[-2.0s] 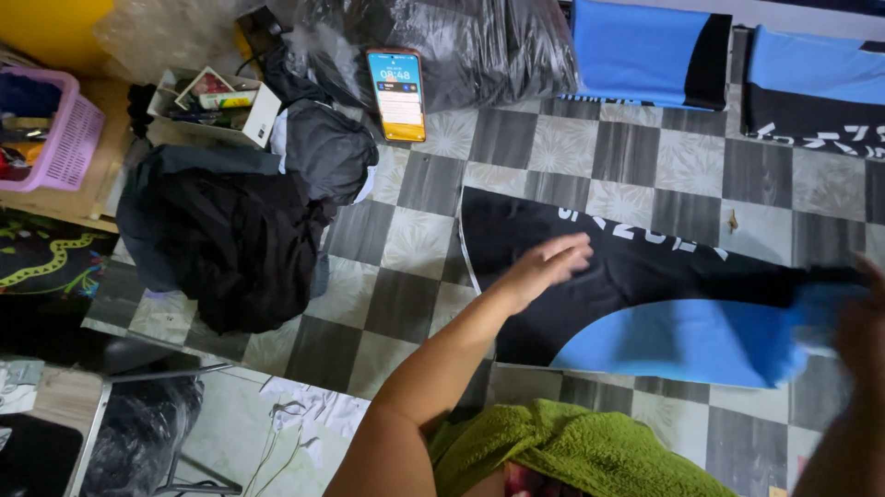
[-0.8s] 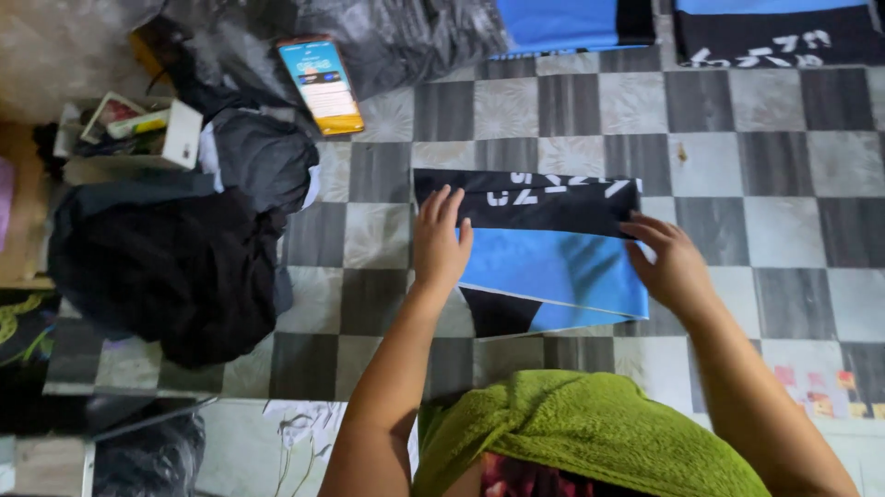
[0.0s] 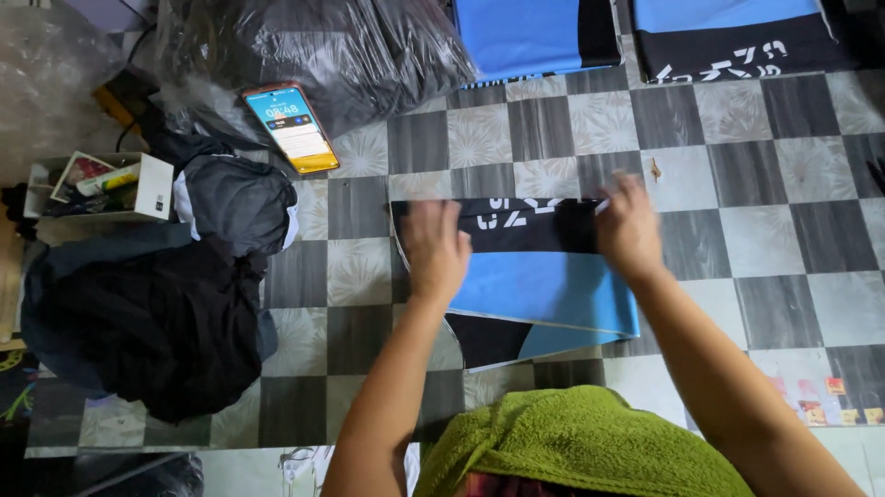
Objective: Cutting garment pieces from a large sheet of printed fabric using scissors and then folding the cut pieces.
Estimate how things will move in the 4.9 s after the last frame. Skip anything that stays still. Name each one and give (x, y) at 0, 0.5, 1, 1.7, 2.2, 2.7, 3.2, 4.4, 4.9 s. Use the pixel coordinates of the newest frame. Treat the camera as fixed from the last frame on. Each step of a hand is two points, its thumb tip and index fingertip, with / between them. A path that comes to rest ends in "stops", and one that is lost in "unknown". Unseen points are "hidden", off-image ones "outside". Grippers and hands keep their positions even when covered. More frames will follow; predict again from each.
blue and black cut sleeve piece: (523, 276) (539, 282) (545, 288) (712, 294) (721, 266) (797, 236) (681, 275) (545, 324) (545, 324)
blue and black cut sleeve piece: (740, 34) (740, 34) (740, 34) (740, 34) (740, 34) (748, 14) (759, 79) (686, 248) (666, 241)
left hand: (464, 233)/(456, 204) (568, 272)/(551, 252) (617, 275)/(611, 270) (739, 279)/(728, 283) (740, 275)/(730, 278) (673, 256)/(641, 219) (564, 284)/(540, 246) (637, 266)/(619, 225) (742, 318)/(768, 287)
right hand: (605, 209)/(598, 190) (651, 239)/(668, 206) (749, 295)/(743, 277) (774, 235)/(757, 226) (739, 161)/(743, 141) (754, 68)/(740, 58) (755, 153)/(742, 140) (774, 329)/(803, 299) (797, 312)/(820, 278)

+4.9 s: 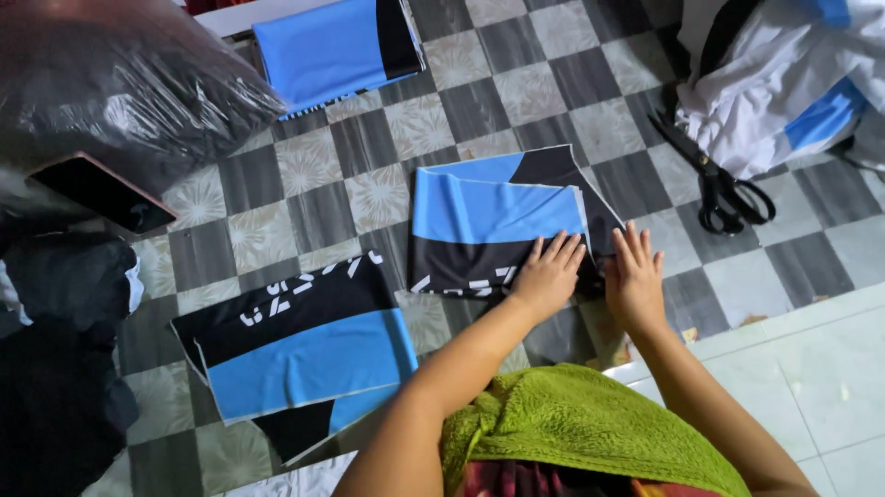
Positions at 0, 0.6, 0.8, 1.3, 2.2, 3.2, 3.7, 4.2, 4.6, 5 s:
blue and black cut sleeve piece: (301, 352) (301, 352) (301, 352) (301, 352) (212, 411) (170, 479) (321, 204) (414, 226) (404, 228) (410, 223)
blue and black cut sleeve piece: (505, 224) (458, 205) (440, 225) (456, 222) (423, 243) (423, 243) (423, 243) (423, 243) hidden hidden
left hand: (575, 279)/(585, 247) (295, 177)/(315, 166) (246, 226)/(260, 215) (205, 254)/(222, 237) (222, 352)/(214, 345) outside (48, 161)/(39, 152) (218, 246)/(230, 233) (214, 259)/(231, 247) (213, 270)/(230, 247)
right hand: (607, 264)/(614, 230) (570, 246)/(580, 209) (571, 258)/(586, 214) (598, 272)/(615, 217) (305, 365)/(280, 358) (543, 347)/(523, 317) unknown

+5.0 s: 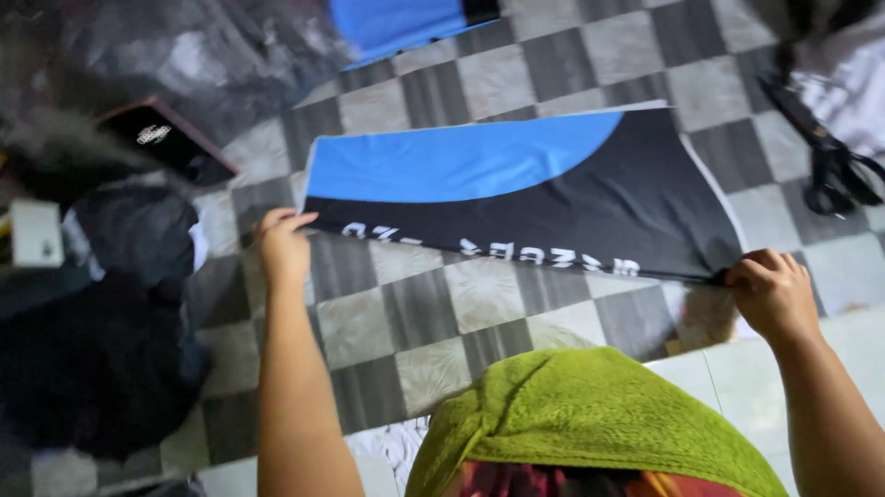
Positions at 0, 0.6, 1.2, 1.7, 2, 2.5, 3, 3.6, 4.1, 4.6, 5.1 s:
blue and black cut sleeve piece: (519, 193) (523, 190) (504, 191) (430, 183) (416, 189) (410, 181) (443, 224) (414, 217) (419, 172) (472, 154) (628, 3)
blue and black cut sleeve piece: hidden hidden hidden (430, 183) (416, 189) (411, 182) (443, 226) (412, 218) (416, 173) (471, 153) outside
left hand: (294, 233)/(311, 210) (385, 236)/(394, 213) (723, 251)/(724, 245) (343, 205)/(351, 222) (319, 235)/(314, 242) (504, 237)/(501, 233) (458, 286)/(455, 262) (401, 285)/(346, 271) (363, 210)/(317, 189) (367, 232)/(333, 204) (371, 228)/(344, 204)
right hand: (744, 280)/(730, 278) (730, 282)/(725, 272) (765, 273)/(766, 259) (775, 240)/(767, 227) (769, 240)/(760, 224) (631, 213)/(614, 203) (508, 180)/(494, 164) (464, 184)/(475, 161) (460, 210)/(453, 174) (476, 204)/(443, 186) (599, 44)/(578, 1)

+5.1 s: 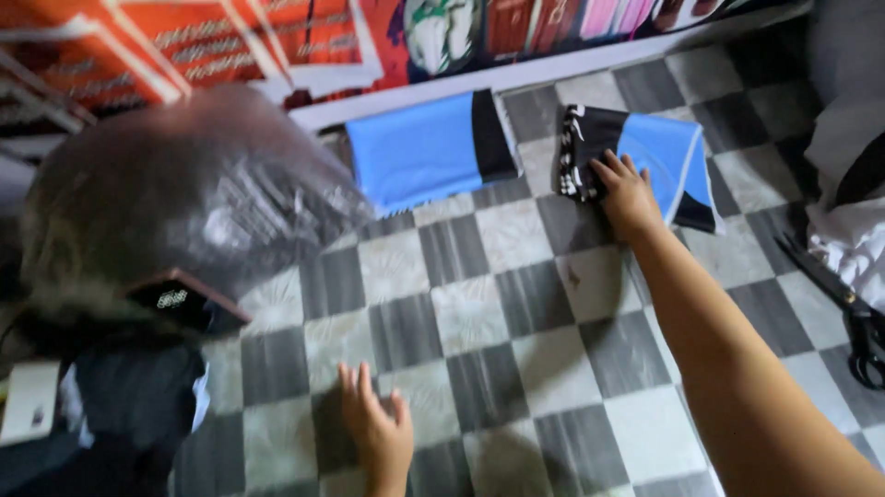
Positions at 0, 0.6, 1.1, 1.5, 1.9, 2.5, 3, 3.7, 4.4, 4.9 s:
blue and black cut sleeve piece: (639, 163) (603, 90) (697, 234) (660, 218) (629, 40) (593, 111) (599, 136) stops
blue and black cut sleeve piece: (639, 163) (603, 90) (697, 234) (660, 218) (629, 40) (593, 111) (599, 136) stops
white fabric sheet with blue and black print: hidden hidden hidden hidden hidden hidden outside (687, 355) (696, 371) (858, 461)
left hand: (391, 393)/(364, 369) (462, 339)/(441, 311) (657, 208)/(668, 180) (686, 163)/(695, 147) (591, 46)/(608, 21) (566, 156)/(566, 150) (697, 293)/(691, 237) (535, 396)/(507, 373) (598, 347)/(598, 348) (717, 439)/(713, 418)
right hand: (615, 199)/(593, 162) (645, 71)/(601, 45) (746, 190)/(685, 144) (739, 197)/(726, 180) (711, 36)/(721, 10) (700, 133)/(687, 128) outside (774, 393)/(777, 362) (867, 363)/(870, 350) (781, 492)/(795, 484)

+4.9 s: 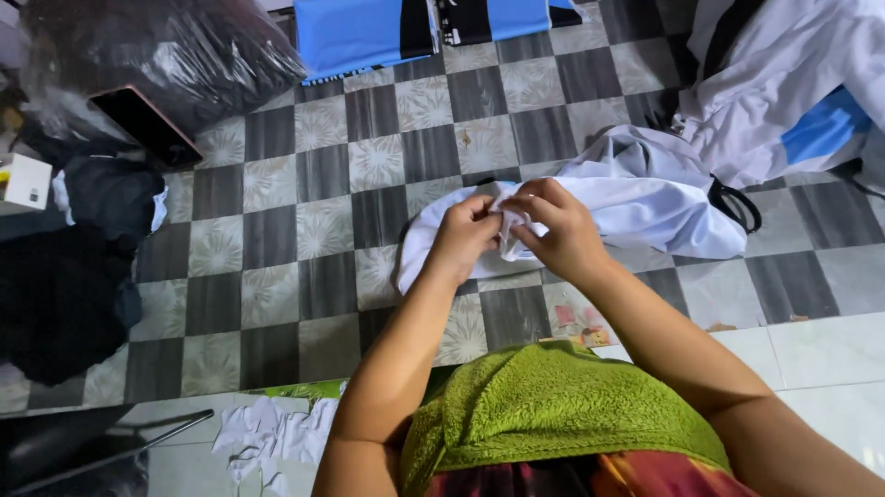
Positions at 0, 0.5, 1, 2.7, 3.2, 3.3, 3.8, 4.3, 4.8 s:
white fabric sheet with blue and black print: (581, 214) (559, 218) (445, 222) (456, 233) (422, 179) (415, 168) (462, 220) (439, 198) (407, 175)
left hand: (502, 216)/(507, 206) (495, 207)/(503, 195) (26, 249)/(53, 203) (174, 325)/(167, 318) unknown
right hand: (510, 224)/(502, 199) (585, 213)/(566, 202) unknown

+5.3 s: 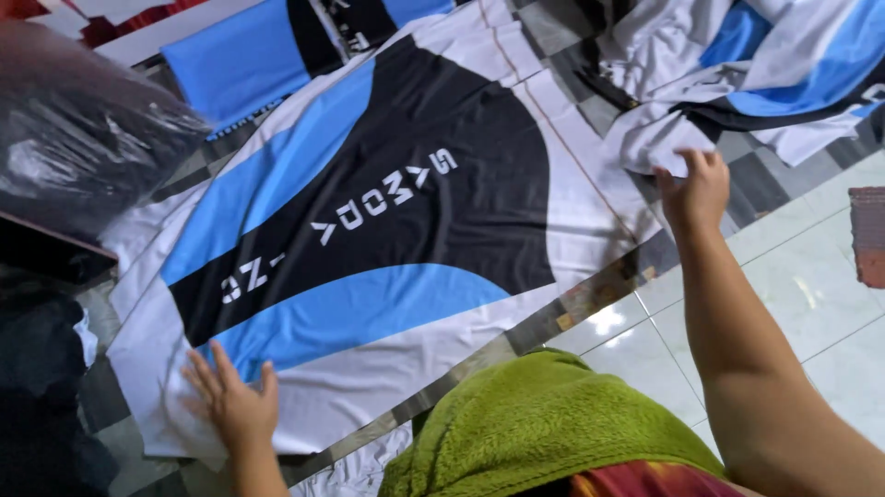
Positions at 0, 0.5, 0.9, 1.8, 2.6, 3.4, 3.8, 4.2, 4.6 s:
white fabric sheet with blue and black print: (373, 235) (429, 232) (437, 220) (416, 245) (411, 251) (410, 258) stops
large black scissors: (608, 88) (608, 88) (640, 120) (699, 354) (627, 354) (646, 349) (652, 348) (645, 350) (635, 353)
crumpled white, blue and black fabric: (740, 76) (850, 48) (858, 191) stops
left hand: (271, 364)/(215, 342) (444, 309)/(395, 284) (636, 285)/(610, 248) (610, 327)/(609, 298) (585, 314)/(582, 315) stops
right hand: (653, 170)/(673, 153) outside (678, 161)/(692, 120) (728, 405)/(713, 397) (650, 387)/(640, 403) (660, 387)/(664, 396) (669, 389)/(673, 391) (661, 390)/(664, 394) (657, 389)/(651, 401)

